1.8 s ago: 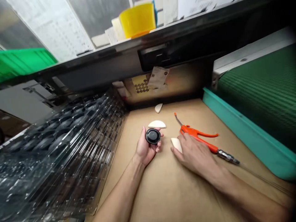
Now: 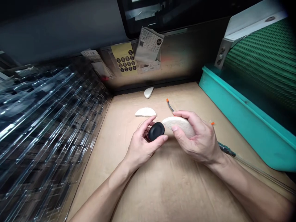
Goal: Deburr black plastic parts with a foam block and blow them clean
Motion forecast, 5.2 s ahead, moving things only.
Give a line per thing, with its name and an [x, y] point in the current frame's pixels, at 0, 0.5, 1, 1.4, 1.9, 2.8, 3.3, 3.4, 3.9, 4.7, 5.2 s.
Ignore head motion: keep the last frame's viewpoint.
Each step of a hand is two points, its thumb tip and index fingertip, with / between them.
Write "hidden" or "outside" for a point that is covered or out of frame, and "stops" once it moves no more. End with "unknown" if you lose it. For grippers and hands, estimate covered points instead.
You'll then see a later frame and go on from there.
black oval plastic part: [156, 131] [152, 129] [151, 127] [151, 129] [151, 129] [152, 129] [153, 129] [156, 130] [156, 133] stops
white half-moon foam block: [178, 126] [175, 129] [176, 127] [175, 127] [172, 130] [172, 130] [172, 130] [176, 127] [171, 130] [170, 136] [179, 136]
left hand: [168, 136]/[158, 117] [163, 134]/[150, 116] [143, 118]/[157, 118] [140, 120]/[156, 121] [140, 121]/[157, 124] unknown
right hand: [174, 126]/[174, 116] [171, 130]/[170, 122] [173, 128]/[171, 118] [173, 128]/[171, 118] [170, 130]/[166, 120] unknown

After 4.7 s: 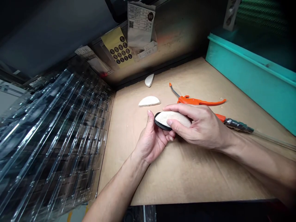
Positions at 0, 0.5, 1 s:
white half-moon foam block: [173, 119] [183, 118] [174, 118]
right hand: [172, 120]/[162, 111] [179, 119]/[169, 117] [173, 119]/[162, 111]

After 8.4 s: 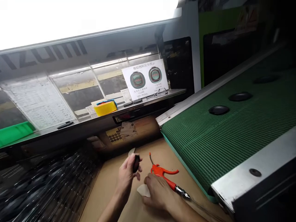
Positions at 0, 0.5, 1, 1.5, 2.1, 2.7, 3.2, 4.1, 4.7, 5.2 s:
black oval plastic part: [136, 163] [133, 184] [128, 192] [132, 185] [132, 188] [132, 190] [133, 191] stops
white half-moon foam block: [144, 190] [143, 182] [133, 199] [134, 202] [145, 178] [144, 181] [145, 184] [144, 187] [146, 183] [143, 191]
left hand: [134, 153]/[139, 156] [127, 180]/[136, 178] [120, 178]/[132, 181] [125, 180]/[132, 179] [124, 180]/[136, 177] [124, 181]/[136, 182] [127, 181]/[136, 184] [128, 178]/[138, 184] stops
right hand: [145, 198]/[145, 188] [141, 190]/[142, 177] [137, 206]/[130, 190] [134, 212]/[130, 193] [140, 179]/[144, 174] [139, 183]/[142, 174] [141, 186]/[143, 178] [140, 191]/[141, 184] [143, 187]/[143, 177] [142, 196]/[137, 188]

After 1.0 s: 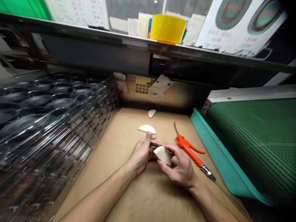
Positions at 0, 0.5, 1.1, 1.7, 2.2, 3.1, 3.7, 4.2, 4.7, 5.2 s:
white half-moon foam block: [163, 155] [163, 158] [182, 145] [173, 145] [171, 147] [169, 149] [172, 146] [170, 152] [170, 151] [169, 153]
left hand: [152, 131]/[156, 138] [149, 133]/[158, 136] [151, 133]/[166, 137] [146, 133]/[160, 141] [149, 134]/[159, 142] [152, 133]/[161, 143] stops
right hand: [162, 161]/[163, 147] [160, 165]/[161, 149] [179, 143]/[177, 138] [171, 145]/[170, 136] [167, 147]/[167, 140] [165, 150]/[165, 144] [168, 148]/[169, 139] [167, 155]/[164, 146] [168, 153]/[165, 145] [166, 156]/[163, 148]

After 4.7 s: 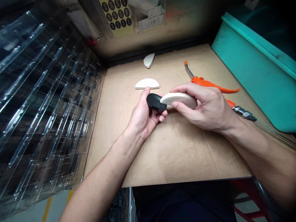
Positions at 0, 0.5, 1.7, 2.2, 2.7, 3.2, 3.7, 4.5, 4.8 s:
black oval plastic part: [156, 102] [156, 102] [157, 103] [156, 102] [157, 103] [157, 104] [158, 104] [160, 106] [160, 109]
white half-moon foam block: [179, 101] [178, 104] [179, 105] [184, 91] [179, 98] [180, 100] [179, 101] [178, 96] [172, 101]
left hand: [150, 82]/[163, 96] [150, 84]/[164, 96] [151, 89]/[166, 97] [148, 91]/[165, 95] [148, 91]/[162, 98] [149, 90]/[164, 98] [149, 90]/[164, 97] [147, 86]/[167, 102] [151, 89]/[169, 104]
right hand: [176, 105]/[170, 95] [173, 109]/[167, 99] [175, 110]/[165, 99] [181, 94]/[178, 82] [175, 101]/[175, 88] [176, 103]/[171, 94] [175, 104]/[171, 93] [175, 100]/[172, 84] [171, 104]/[168, 89]

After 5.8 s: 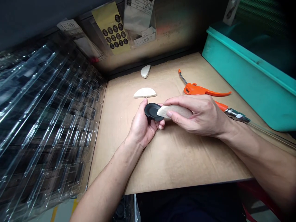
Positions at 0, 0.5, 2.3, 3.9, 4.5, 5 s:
black oval plastic part: [154, 112] [154, 111] [121, 103] [121, 105] [123, 106] [121, 103]
white half-moon foam block: [175, 112] [182, 97] [170, 119] stops
left hand: [147, 101]/[163, 106] [147, 101]/[163, 104] [111, 100]/[123, 95] [110, 100]/[122, 98] [113, 101]/[123, 99] [110, 94]/[124, 94]
right hand: [172, 113]/[162, 108] [178, 98]/[174, 90] unknown

